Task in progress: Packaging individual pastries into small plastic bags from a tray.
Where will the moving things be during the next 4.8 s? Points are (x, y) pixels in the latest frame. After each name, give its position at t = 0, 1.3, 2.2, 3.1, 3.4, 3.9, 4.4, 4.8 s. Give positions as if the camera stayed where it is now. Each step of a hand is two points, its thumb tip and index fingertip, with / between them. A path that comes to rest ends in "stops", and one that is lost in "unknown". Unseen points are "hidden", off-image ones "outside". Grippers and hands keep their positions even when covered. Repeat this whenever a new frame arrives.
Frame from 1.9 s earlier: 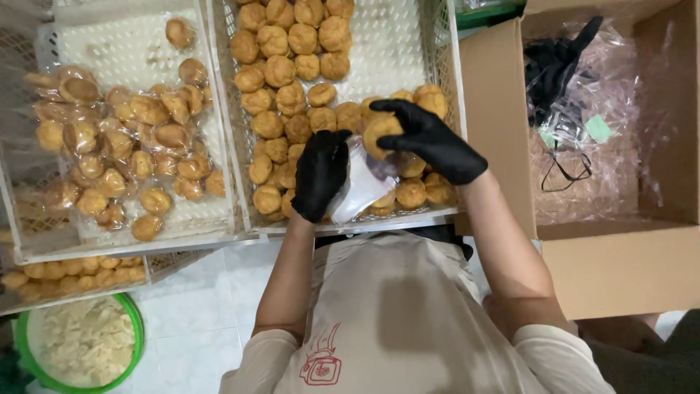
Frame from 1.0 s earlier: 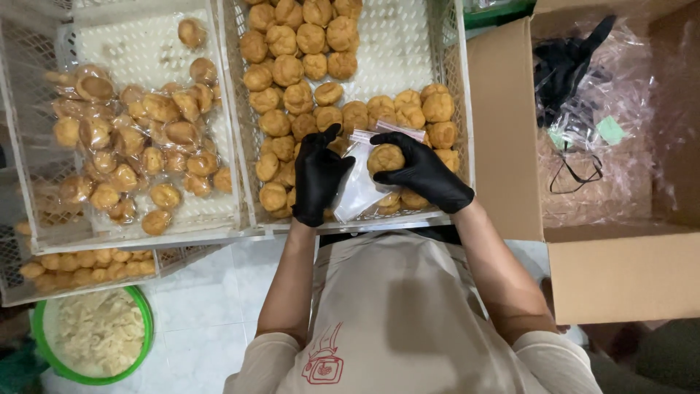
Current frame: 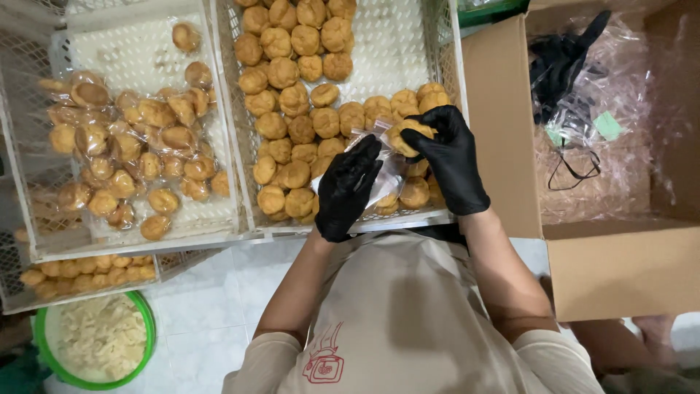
round golden pastry: (409, 137) (394, 147) (390, 164) (381, 159) (370, 168) (370, 199) (382, 199) (405, 211)
small clear plastic bag: (382, 140) (376, 151) (376, 167) (369, 173) (363, 178) (369, 199) (383, 191) (409, 201)
left hand: (381, 159)/(382, 146) (377, 166)/(370, 147) (363, 159)/(374, 151) (378, 184)/(357, 155) (382, 186)/(359, 155) (394, 205)/(373, 168) (396, 179)/(382, 150) (417, 191)/(414, 159)
right hand: (408, 128)/(425, 117) (402, 144)/(402, 122) (392, 166)/(388, 144) (383, 169)/(375, 141) (376, 182)/(369, 164) (387, 190)/(377, 187) (387, 162)/(391, 150) (420, 159)/(426, 155)

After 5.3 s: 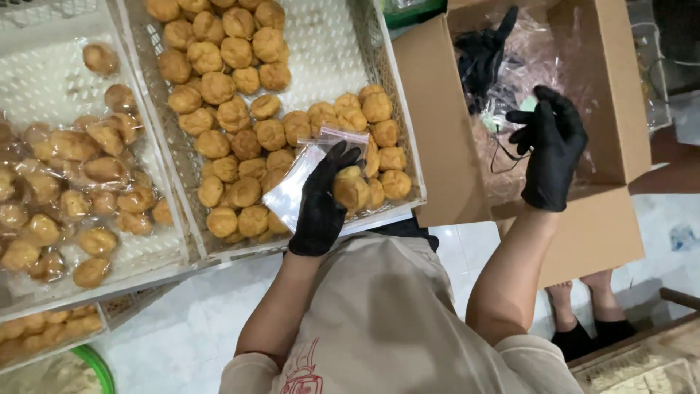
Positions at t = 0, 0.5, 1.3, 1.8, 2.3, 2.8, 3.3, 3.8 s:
round golden pastry: (350, 188) (339, 189) (307, 225) hidden hidden hidden hidden hidden
round golden pastry: (265, 106) (265, 106) (265, 106) (265, 106) (265, 106) (238, 87) (275, 160) (284, 171)
small clear plastic bag: (351, 182) (338, 181) (304, 221) hidden hidden hidden hidden hidden
small clear plastic bag: hidden hidden hidden hidden (292, 158) (261, 156) (277, 176) (293, 181)
stack of clear plastic bags: (305, 180) (305, 180) (305, 180) (324, 177) (309, 188) (303, 186) stops
left hand: (346, 202)/(341, 145) (338, 185)/(335, 160) (308, 235)/(304, 198) (319, 160)/(293, 159) (279, 169)/(275, 162) (252, 174)/(234, 157) (294, 174)/(258, 158) (306, 175)/(272, 164)
right hand: (544, 102)/(537, 89) (356, 187)/(361, 152) (351, 195)/(339, 187) (363, 149)/(362, 152) (275, 91)/(301, 107) (233, 96)/(243, 60) (278, 171)/(269, 145) (289, 176)/(281, 159)

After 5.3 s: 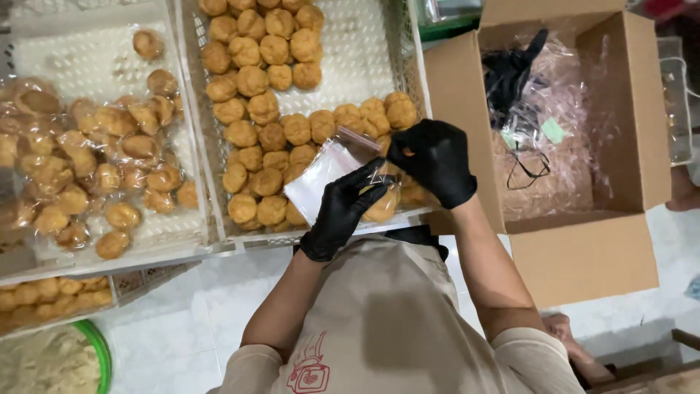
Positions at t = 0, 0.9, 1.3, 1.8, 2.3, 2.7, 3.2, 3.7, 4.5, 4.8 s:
round golden pastry: (381, 204) (380, 198) (377, 188) (369, 187) (371, 185) (360, 188) (347, 225) hidden hidden hidden
small clear plastic bag: (382, 194) (382, 191) (379, 183) (372, 181) (373, 179) (358, 182) (345, 222) hidden hidden hidden
stack of clear plastic bags: (328, 175) (328, 175) (328, 175) (328, 175) (328, 175) (328, 175) (328, 175) (335, 183) (342, 184) (342, 185)
left hand: (391, 194)/(386, 164) (379, 183)/(377, 156) (373, 171)/(380, 153) (363, 169)/(378, 157) (374, 179)/(372, 152) (356, 193)/(351, 167) (321, 220)/(318, 226) (223, 181)/(245, 115) (327, 165)/(325, 153) (318, 164)/(307, 149)
right hand: (387, 149)/(398, 141) (536, 133)/(550, 121) (534, 120)/(537, 138) (561, 111)/(584, 123) (403, 185)/(406, 169) (378, 178)/(380, 154) (368, 188)/(357, 180) (357, 154)/(365, 133) (361, 168)/(361, 145) (369, 166)/(369, 150)

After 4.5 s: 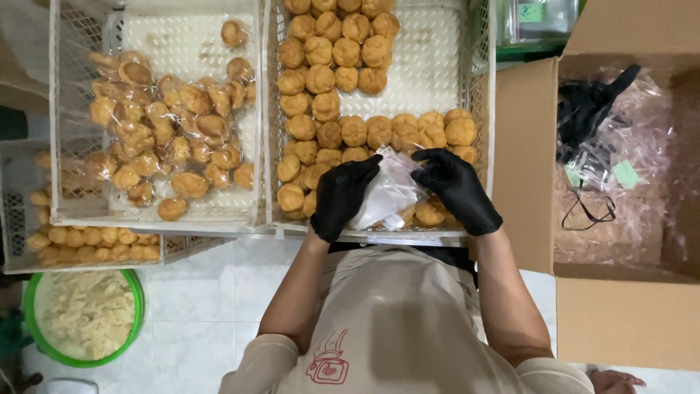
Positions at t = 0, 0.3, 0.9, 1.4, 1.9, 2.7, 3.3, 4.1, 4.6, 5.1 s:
round golden pastry: (372, 80) (372, 80) (368, 80) (376, 94) (383, 166) (389, 159) (388, 165) (386, 183) (410, 212) (434, 222)
small clear plastic bag: (392, 175) (382, 169) (347, 162) (341, 145) (373, 179) (373, 174) (375, 178) (385, 187) (410, 205) (436, 214)
left hand: (378, 172)/(378, 159) (368, 169)/(361, 153) (351, 172)/(343, 157) (327, 153)/(309, 140) (372, 178)/(368, 160) (391, 183)/(367, 145) (392, 184)/(367, 157) (406, 185)/(388, 162) (417, 194)/(416, 161) (441, 204)/(446, 174)
right hand: (410, 180)/(414, 158) (418, 180)/(421, 164) (372, 94)/(375, 67) (373, 100)/(384, 69) (391, 158)/(398, 143) (395, 168)/(395, 149) (405, 164)/(405, 144) (404, 172)/(397, 172) (416, 169)/(427, 160) (439, 182)/(459, 179)

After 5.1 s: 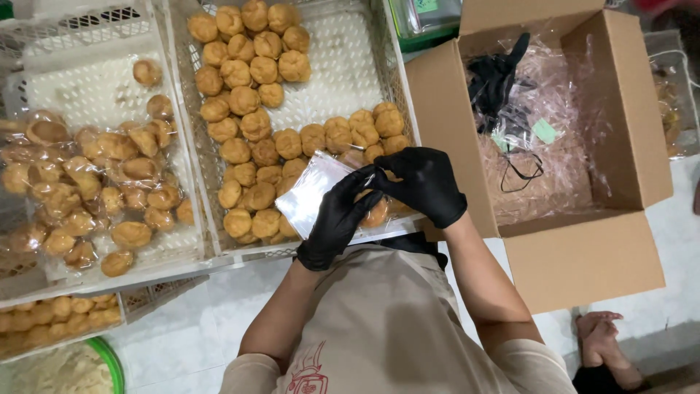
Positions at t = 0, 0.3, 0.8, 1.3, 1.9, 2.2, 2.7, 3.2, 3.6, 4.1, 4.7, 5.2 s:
round golden pastry: (373, 212) (371, 204) (345, 187) (345, 191) (140, 174) stops
round golden pastry: (271, 94) (271, 94) (271, 94) (271, 94) (271, 94) (271, 94) (271, 94) (271, 94) (270, 94) (302, 153) (309, 176) (325, 181)
small clear plastic bag: (375, 205) (373, 196) (348, 183) (344, 187) (140, 174) stops
small clear plastic bag: hidden hidden hidden hidden hidden hidden (319, 179) (282, 166) (259, 163) (304, 176) (311, 191) (327, 189)
left hand: (374, 193)/(372, 164) (373, 189)/(370, 159) (349, 182)/(347, 154) (313, 184)/(312, 153) (200, 199)/(220, 151) (329, 170)/(302, 152) (307, 175)/(304, 165) (264, 172)/(256, 165) (235, 173)/(226, 160) (294, 170)/(290, 162) (331, 191)/(302, 164) (344, 192)/(321, 170)
right hand: (369, 174)/(385, 166) (401, 141)/(414, 130) (504, 95)/(497, 95) (349, 179)/(345, 170) (348, 177)/(360, 162) (356, 172)/(358, 163) (352, 173)/(346, 158) (269, 113)/(275, 96) (263, 106)/(265, 76) (302, 136)/(316, 132) (322, 185)/(315, 160) (336, 176)/(332, 168)

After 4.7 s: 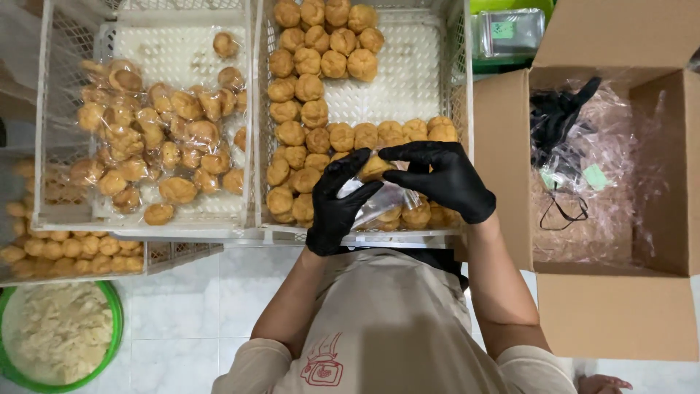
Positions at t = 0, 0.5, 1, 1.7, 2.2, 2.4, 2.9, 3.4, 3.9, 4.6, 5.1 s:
round golden pastry: (375, 167) (384, 177) (399, 215) (419, 232) (425, 228) (412, 212) (413, 195) (399, 209) (192, 165) stops
small clear plastic bag: (363, 184) (376, 187) (390, 211) (416, 227) (424, 223) (411, 205) (413, 191) (400, 204) (192, 165) stops
stack of clear plastic bags: (380, 199) (380, 199) (380, 199) (380, 199) (380, 199) (380, 199) (380, 199) (380, 199) (380, 199) (367, 193) (362, 192)
left hand: (384, 188)/(365, 156) (398, 192)/(383, 166) (415, 201)/(405, 177) (427, 215)/(435, 184) (436, 211)/(441, 185) (414, 187)/(418, 163) (419, 193)/(425, 157) (398, 212)/(394, 188) (347, 197)/(326, 151) (365, 163)/(359, 159) (360, 163)/(356, 156)
right hand: (384, 179)/(383, 154) (404, 173)/(400, 165) (416, 193)/(425, 201) (436, 189)/(448, 183) (450, 184)/(457, 184) (549, 152)/(546, 151) (534, 143)/(519, 155) (414, 190)/(406, 181) (417, 159)/(421, 146) (385, 170)/(388, 161) (374, 184)/(395, 178)

